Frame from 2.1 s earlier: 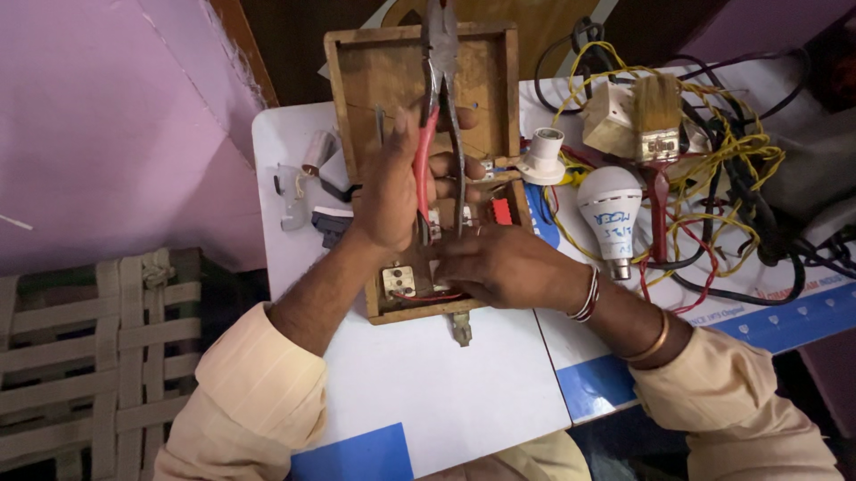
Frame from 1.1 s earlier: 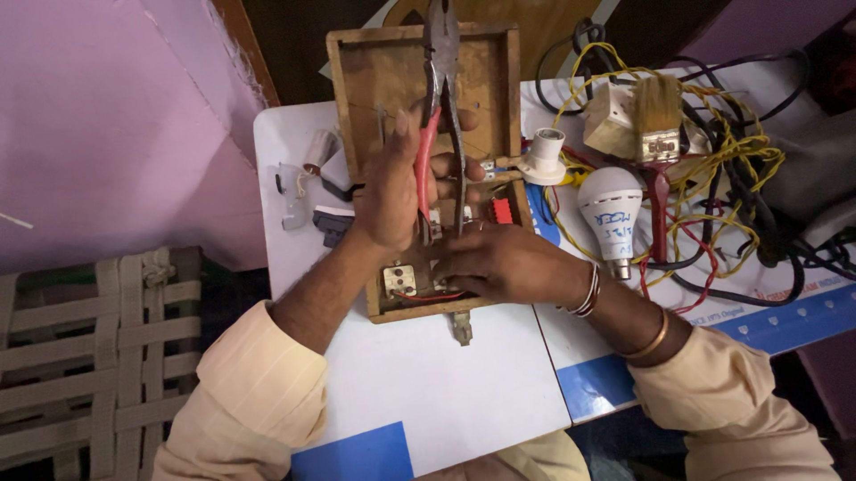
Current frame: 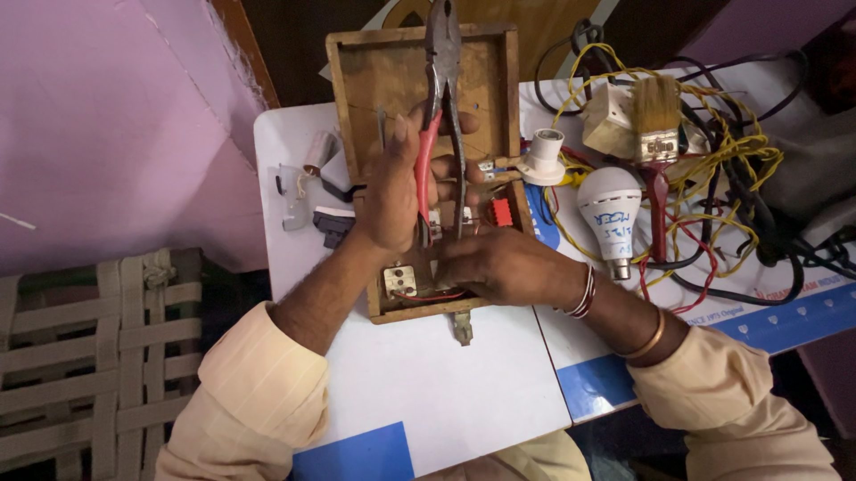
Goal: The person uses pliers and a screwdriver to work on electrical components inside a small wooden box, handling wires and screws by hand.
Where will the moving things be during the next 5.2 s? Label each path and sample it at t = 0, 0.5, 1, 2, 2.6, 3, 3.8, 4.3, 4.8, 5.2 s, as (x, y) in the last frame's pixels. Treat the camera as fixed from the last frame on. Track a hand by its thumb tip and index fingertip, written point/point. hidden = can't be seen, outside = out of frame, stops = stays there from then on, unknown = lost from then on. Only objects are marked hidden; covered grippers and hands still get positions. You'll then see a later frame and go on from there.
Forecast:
pliers with one red handle: (443, 96) (444, 97) (445, 101) (448, 99) (448, 97) (454, 104) (445, 177) (441, 176) (459, 188) (456, 185)
small metal screw: hidden hidden (512, 206) (492, 168) (501, 168) (503, 168) (507, 158) (491, 162) hidden hidden
left hand: (394, 126)/(451, 97) (393, 125)/(453, 93) (402, 128)/(451, 95) (485, 166)/(467, 102) (484, 175)/(461, 104) (470, 163)/(466, 98) (428, 203)/(463, 181) (424, 203)/(453, 169) (443, 214)/(458, 161) (435, 210)/(455, 161)
right hand: (469, 290)/(444, 284) (469, 293)/(443, 282) (520, 206)/(521, 203) (496, 176)/(491, 163) (517, 163)/(505, 160) (518, 162)/(501, 157) (520, 156)/(500, 161) (503, 163)/(494, 159) (483, 139)/(486, 121) (491, 190)/(477, 153)

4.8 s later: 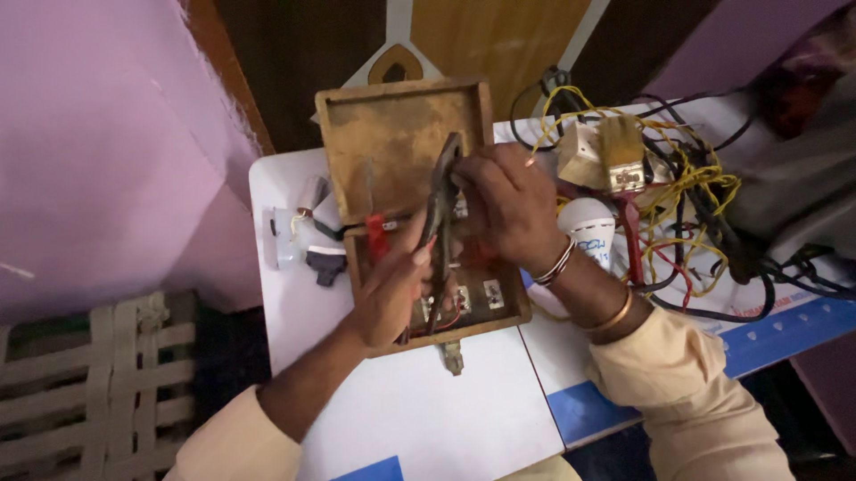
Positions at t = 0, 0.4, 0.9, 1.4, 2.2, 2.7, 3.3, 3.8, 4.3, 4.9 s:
pliers with one red handle: (439, 224) (436, 222) (439, 216) (432, 216) (430, 213) (422, 208) (426, 210) (423, 211) (426, 212) (433, 213)
small metal screw: hidden hidden hidden hidden hidden hidden (467, 173) (467, 186) (464, 191) (450, 186)
left hand: (424, 250)/(437, 199) (417, 247)/(435, 199) (415, 244)/(443, 201) (409, 241)/(441, 195) stops
right hand: (458, 180)/(460, 164) (470, 225)/(455, 192) (463, 176)/(468, 172) (455, 249)/(440, 197) (471, 156)/(457, 146) (458, 219)/(442, 194) (474, 174)/(465, 167) (479, 184)/(463, 188) (475, 189)/(462, 189) (459, 189)/(461, 183)

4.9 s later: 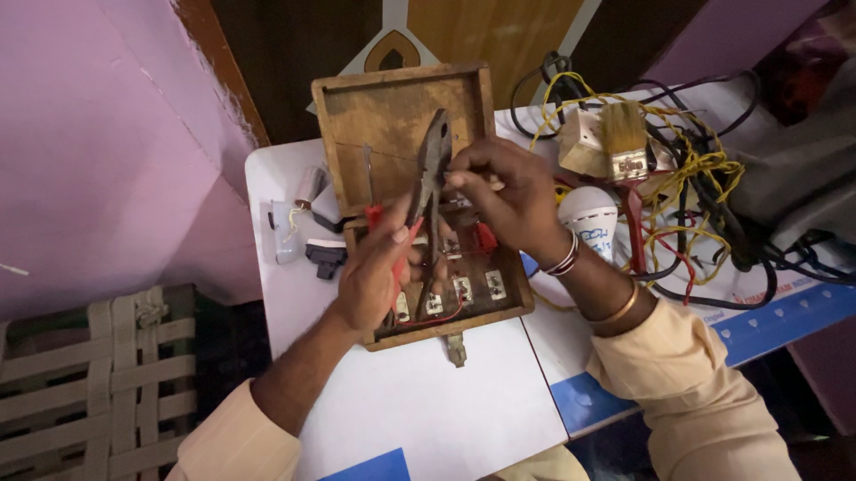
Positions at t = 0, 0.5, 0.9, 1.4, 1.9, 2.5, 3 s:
small metal screw: (447, 175) hidden hidden hidden hidden (471, 195) (465, 199)
right hand: (456, 178)/(458, 172) (451, 222)/(434, 214) (465, 228)/(449, 221) (465, 183)/(452, 188) (465, 201)/(450, 193) (483, 195)/(475, 188) (474, 198)/(471, 189)

